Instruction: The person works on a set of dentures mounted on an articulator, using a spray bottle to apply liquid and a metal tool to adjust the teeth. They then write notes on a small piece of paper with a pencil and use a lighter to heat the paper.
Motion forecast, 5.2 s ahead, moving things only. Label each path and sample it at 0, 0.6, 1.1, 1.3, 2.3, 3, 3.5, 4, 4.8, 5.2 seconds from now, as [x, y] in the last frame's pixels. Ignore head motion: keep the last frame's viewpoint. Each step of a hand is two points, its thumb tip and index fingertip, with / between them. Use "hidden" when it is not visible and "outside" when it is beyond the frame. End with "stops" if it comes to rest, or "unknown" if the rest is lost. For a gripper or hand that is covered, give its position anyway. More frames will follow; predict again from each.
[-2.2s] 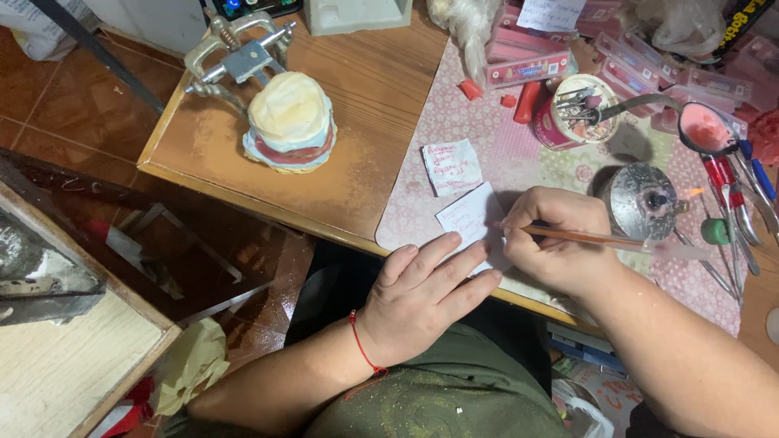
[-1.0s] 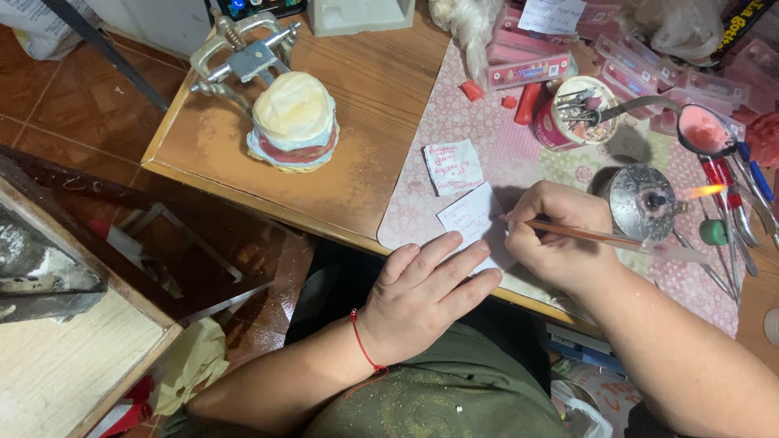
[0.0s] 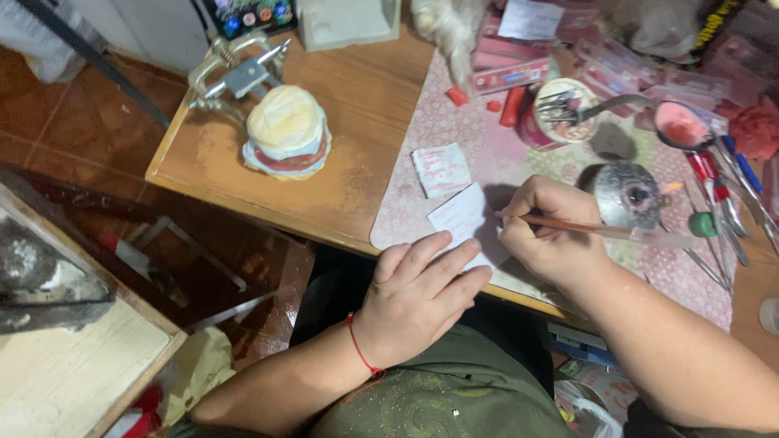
orange pen: [590, 229] outside [768, 194] stops
white paper slip with writing: [466, 221] [499, 257] [510, 279] [486, 289] [465, 325] [499, 342] [675, 437] outside [540, 348] [541, 355]
black-handled scissors: hidden hidden hidden hidden outside outside outside outside [566, 389] [552, 379]
left hand: [476, 293]/[484, 274] [490, 253]/[519, 228] [489, 270]/[504, 276] [465, 298]/[479, 289] [442, 351]/[436, 340] [480, 361]/[488, 333] outside/[672, 428] outside/[665, 431] [515, 377]/[570, 327] [511, 383]/[577, 341]
right hand: [513, 216]/[516, 226] [774, 247]/outside [771, 347]/[773, 338] [755, 389]/[757, 413] outside outside outside/[608, 434] outside outside/[549, 377] outside/[538, 375]

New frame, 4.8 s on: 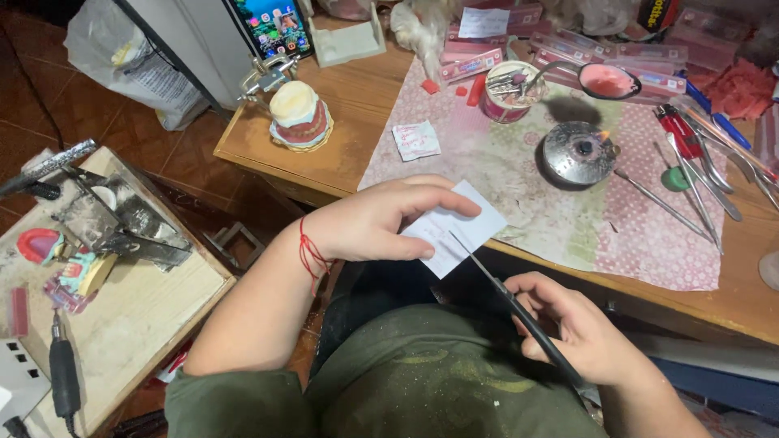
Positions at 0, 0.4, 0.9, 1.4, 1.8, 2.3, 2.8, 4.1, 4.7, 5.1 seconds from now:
white paper slip with writing: [453, 231] [451, 234] [447, 233] [413, 200] [455, 66] [501, 35] [457, 14] [457, 164] [461, 173] [465, 178]
blank white paper offcut: hidden hidden hidden [459, 150] [493, 20] [544, 2] [521, 11] stops
black-handled scissors: [509, 298] [495, 289] [489, 281] [553, 298] [665, 277] [685, 303] outside hidden hidden hidden
left hand: [429, 249]/[472, 211] [425, 253]/[474, 219] [424, 252]/[474, 220] [410, 204]/[451, 142] [446, 75]/[491, 24] [498, 48]/[546, 7] [450, 22]/outside [421, 220]/[429, 198] [443, 178]/[464, 149] [448, 177]/[445, 163]
right hand: [520, 343]/[503, 296] [504, 336]/[491, 293] [494, 326]/[490, 288] [543, 330]/[544, 291] [629, 325]/[646, 286] [649, 349]/[670, 315] outside unknown

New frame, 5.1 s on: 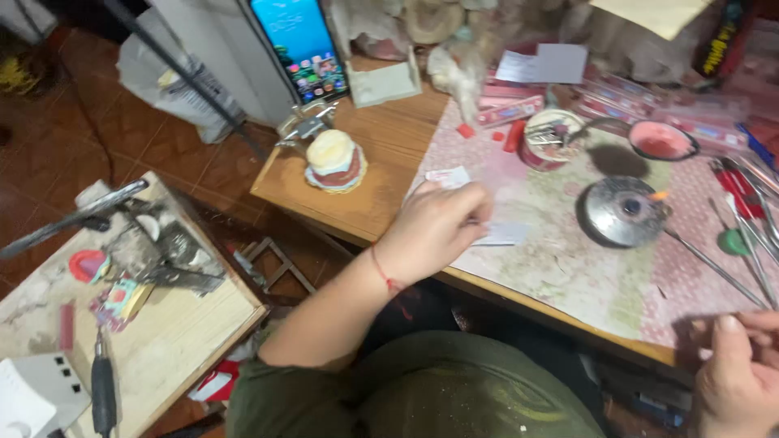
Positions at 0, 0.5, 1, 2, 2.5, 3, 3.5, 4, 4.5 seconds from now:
white paper slip with writing: [497, 234] [371, 183] stops
small crumpled note with red writing: [448, 179] [448, 179] [458, 182] [551, 263] [568, 317] outside hidden hidden hidden
left hand: [478, 231]/[477, 219] [366, 199]/[368, 189] [455, 211]/[456, 186] [528, 251]/[516, 243] [562, 292]/[537, 278] [485, 243]/[474, 238] [473, 250]/[466, 247] [476, 251]/[472, 253] [341, 178]/[324, 121]
right hand: [729, 319]/[738, 317] [717, 314]/[725, 314] [693, 313]/[707, 315] [644, 315]/[653, 300] [593, 333]/[605, 306] outside outside [711, 118]/[714, 104] [441, 258]/[435, 227]

